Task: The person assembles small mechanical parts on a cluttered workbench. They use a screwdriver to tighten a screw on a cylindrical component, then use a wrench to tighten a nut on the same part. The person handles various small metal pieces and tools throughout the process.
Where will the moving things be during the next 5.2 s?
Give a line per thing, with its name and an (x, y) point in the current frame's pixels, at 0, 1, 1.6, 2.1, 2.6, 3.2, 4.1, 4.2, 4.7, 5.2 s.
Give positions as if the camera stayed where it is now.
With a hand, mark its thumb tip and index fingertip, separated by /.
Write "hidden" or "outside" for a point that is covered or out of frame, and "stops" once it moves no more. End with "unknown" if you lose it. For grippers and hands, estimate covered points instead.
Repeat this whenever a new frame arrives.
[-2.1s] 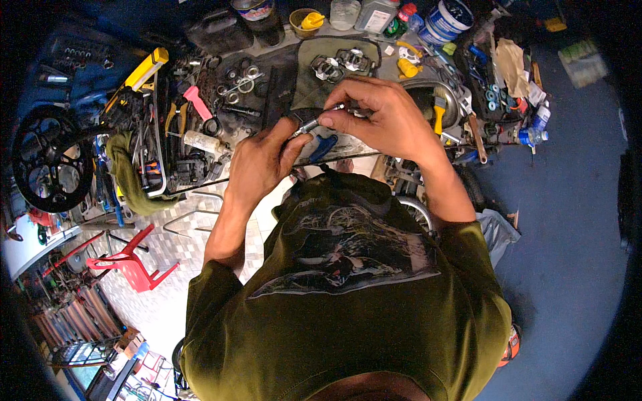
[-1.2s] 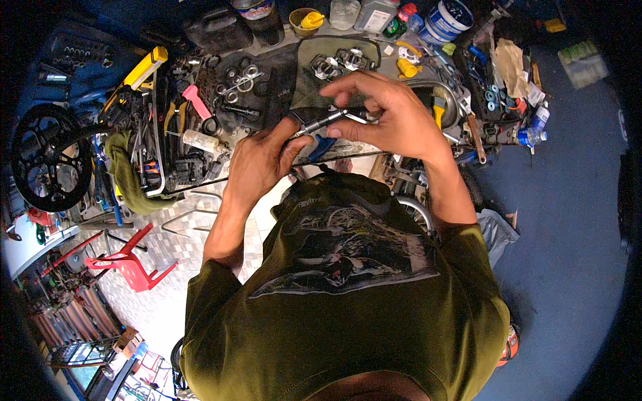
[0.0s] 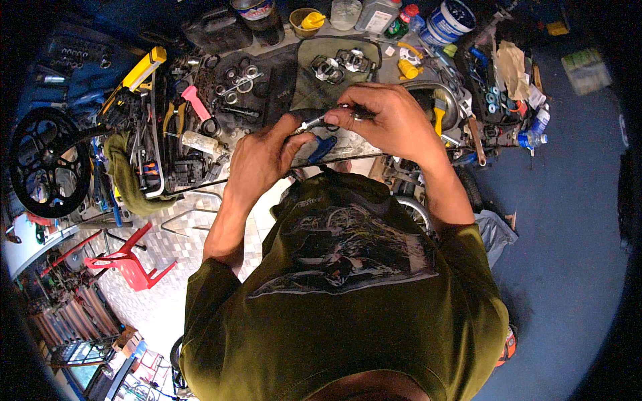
cylindrical metal pedal spindle: (317, 121) (322, 122) (323, 118) (323, 116) (324, 115) (318, 121) (303, 107) (303, 106) stops
small silver combination wrench: (352, 120) (352, 120) (352, 120) (352, 120) (352, 120) (352, 120) (352, 120) (352, 120) (352, 120) (330, 110)
left hand: (304, 137)/(296, 127) (311, 137)/(298, 127) (305, 137)/(297, 125) (303, 135)/(295, 124) (305, 135)/(298, 122) (309, 133)/(299, 124) (309, 110)/(305, 102) (309, 108)/(304, 94) (305, 105)/(306, 88) (307, 106)/(309, 95)
right hand: (332, 122)/(343, 108) (333, 118)/(347, 106) (338, 122)/(338, 102) (334, 120)/(337, 101) (337, 117)/(340, 102) (337, 119)/(344, 102) (304, 104)/(306, 90) (304, 102)/(306, 89) (339, 93)/(341, 82) (326, 104)/(320, 95)

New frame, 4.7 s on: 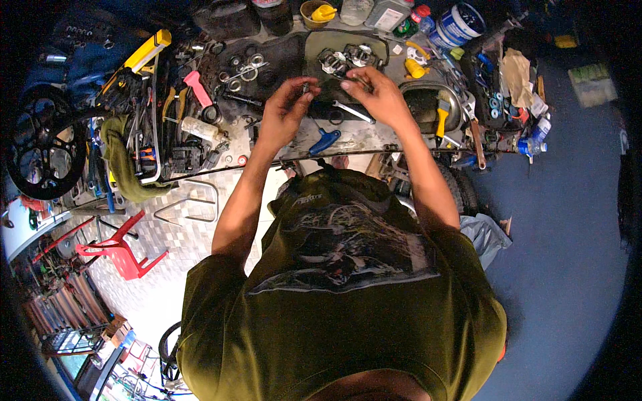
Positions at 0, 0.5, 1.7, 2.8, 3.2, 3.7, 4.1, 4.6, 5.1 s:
small silver combination wrench: (353, 111) (337, 103) (335, 114) (308, 127) (301, 130) (294, 131) (296, 131) (295, 133) hidden
left hand: (309, 97)/(312, 80) (311, 98)/(314, 87) (305, 96)/(307, 82) (298, 104)/(305, 92) (295, 101)/(300, 92) (293, 97)/(299, 89) (294, 97)/(300, 90) (294, 98)/(299, 88) (299, 102)/(301, 90)
right hand: (344, 87)/(346, 76) (332, 97)/(326, 87) (328, 107)/(329, 108) (302, 116)/(315, 114) (309, 124)/(315, 108) (307, 89)/(306, 79) (303, 91)/(301, 82) (302, 92)/(300, 84) (305, 93)/(306, 87)

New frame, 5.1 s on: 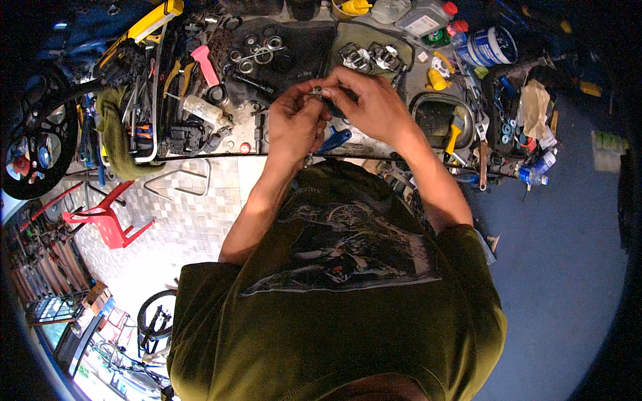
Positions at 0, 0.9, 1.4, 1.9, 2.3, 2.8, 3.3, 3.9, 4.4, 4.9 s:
cylindrical metal pedal spindle: (316, 91) (321, 95) (321, 92) (325, 87) (332, 85) (331, 87) (357, 91) (300, 104) (289, 133) (267, 136)
small silver combination wrench: hidden hidden hidden (326, 118) (337, 103) (369, 94) (377, 109) hidden hidden hidden
long screwdriver with blue handle: hidden hidden (326, 64) (331, 63) (330, 61) (327, 62) (324, 67) (329, 73) (324, 75) (337, 87)
left hand: (319, 100)/(322, 86) (321, 97)/(323, 85) (319, 93)/(326, 83) (320, 90)/(323, 78) (324, 91)/(330, 78) (335, 94)/(329, 83) (354, 100)/(344, 92) (314, 109)/(295, 88) (298, 128)/(287, 107) (286, 143)/(279, 112)
right hand: (327, 92)/(328, 85) (333, 95)/(335, 89) (333, 95)/(334, 88) (325, 119)/(337, 121) (332, 115)/(334, 110) (375, 105)/(376, 92) (374, 85)/(372, 84) (364, 110)/(367, 89) (350, 138)/(353, 122) (339, 150)/(345, 138)

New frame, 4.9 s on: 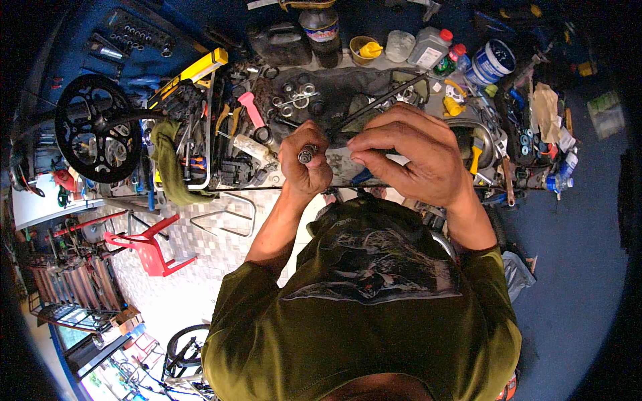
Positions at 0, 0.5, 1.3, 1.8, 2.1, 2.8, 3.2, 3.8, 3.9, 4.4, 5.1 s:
cylindrical metal pedal spindle: (307, 154) (303, 144) (326, 157) (337, 154) (351, 148) (356, 149) (353, 149) (360, 146) (363, 145) (349, 148) (348, 149)
left hand: (321, 158)/(316, 138) (313, 153)/(316, 130) (335, 160)/(328, 137) (345, 157)/(333, 136) (361, 157)/(339, 133) (364, 156)/(343, 134) (361, 154)/(343, 135) (363, 155)/(344, 133) (362, 154)/(343, 133) (357, 154)/(339, 137) (353, 152)/(335, 137)
right hand: (360, 157)/(362, 145) (359, 156)/(360, 142) (366, 149)/(365, 137) (370, 147)/(369, 135) (370, 151)/(371, 132) (354, 161)/(366, 139) (357, 157)/(371, 139) (359, 158)/(377, 135) (352, 159)/(374, 138) (346, 162)/(368, 139) (353, 164)/(367, 145)

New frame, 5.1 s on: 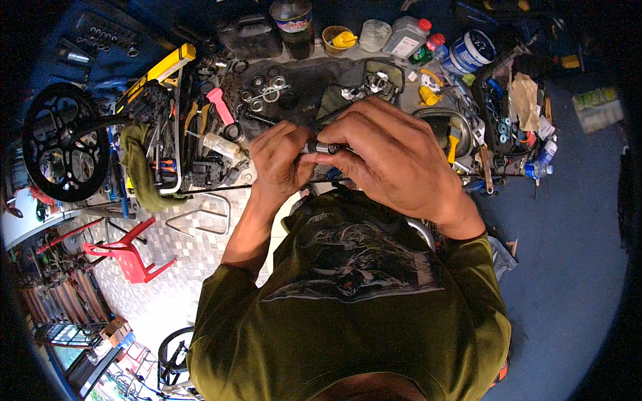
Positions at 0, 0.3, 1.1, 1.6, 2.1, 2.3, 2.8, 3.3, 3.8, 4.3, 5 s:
cylindrical metal pedal spindle: (322, 147) (318, 124) (320, 81) (313, 80) (344, 82) (341, 85) (359, 96) (338, 99) (329, 100) (325, 103) (325, 105)
left hand: (327, 149)/(307, 134) (320, 128)/(309, 116) (323, 89)/(313, 85) (308, 94)/(307, 78) (299, 92)/(300, 80) (290, 101)/(292, 86) (291, 107)/(288, 104) (263, 123)/(258, 123) (254, 131)/(250, 133) stops
right hand: (328, 164)/(343, 144) (327, 138)/(338, 115) (329, 81)/(334, 72) (329, 64)/(338, 61) (355, 70)/(364, 66) (354, 76)/(362, 70) (366, 84)/(375, 82) (339, 86)/(348, 82) (329, 88)/(338, 82) stops

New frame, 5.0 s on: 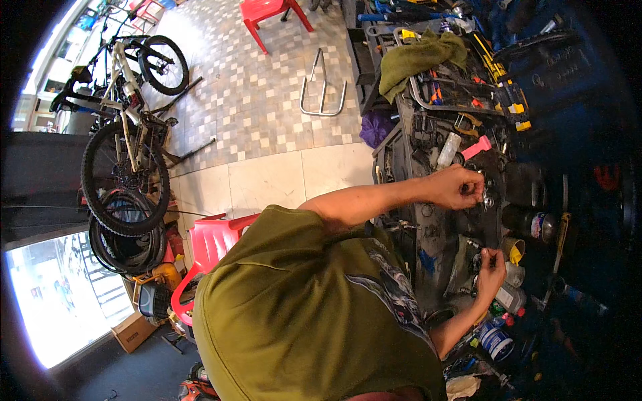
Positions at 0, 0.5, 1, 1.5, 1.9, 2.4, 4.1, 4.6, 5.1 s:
cylindrical metal pedal spindle: (475, 245) (473, 248) (474, 249) (472, 249) (472, 250) (474, 249) (481, 318) (480, 325) (479, 314)
long screwdriver with blue handle: hidden hidden hidden hidden hidden hidden (483, 184) (463, 187) (474, 199)
left hand: (477, 201)/(474, 197) (476, 205)/(474, 198) (476, 204)/(473, 199) (474, 206)/(471, 199) (476, 208)/(473, 201) (477, 206)/(473, 199) (484, 163)/(483, 165) (480, 155)/(476, 156) (452, 236)/(459, 229)
right hand: (487, 249)/(488, 254) (485, 252)/(487, 257) (485, 251)/(487, 256) (484, 252)/(485, 258) (484, 253)/(485, 257) (485, 252)/(486, 256) (482, 326)/(482, 328) (481, 334)/(480, 337) (482, 323)/(480, 326)

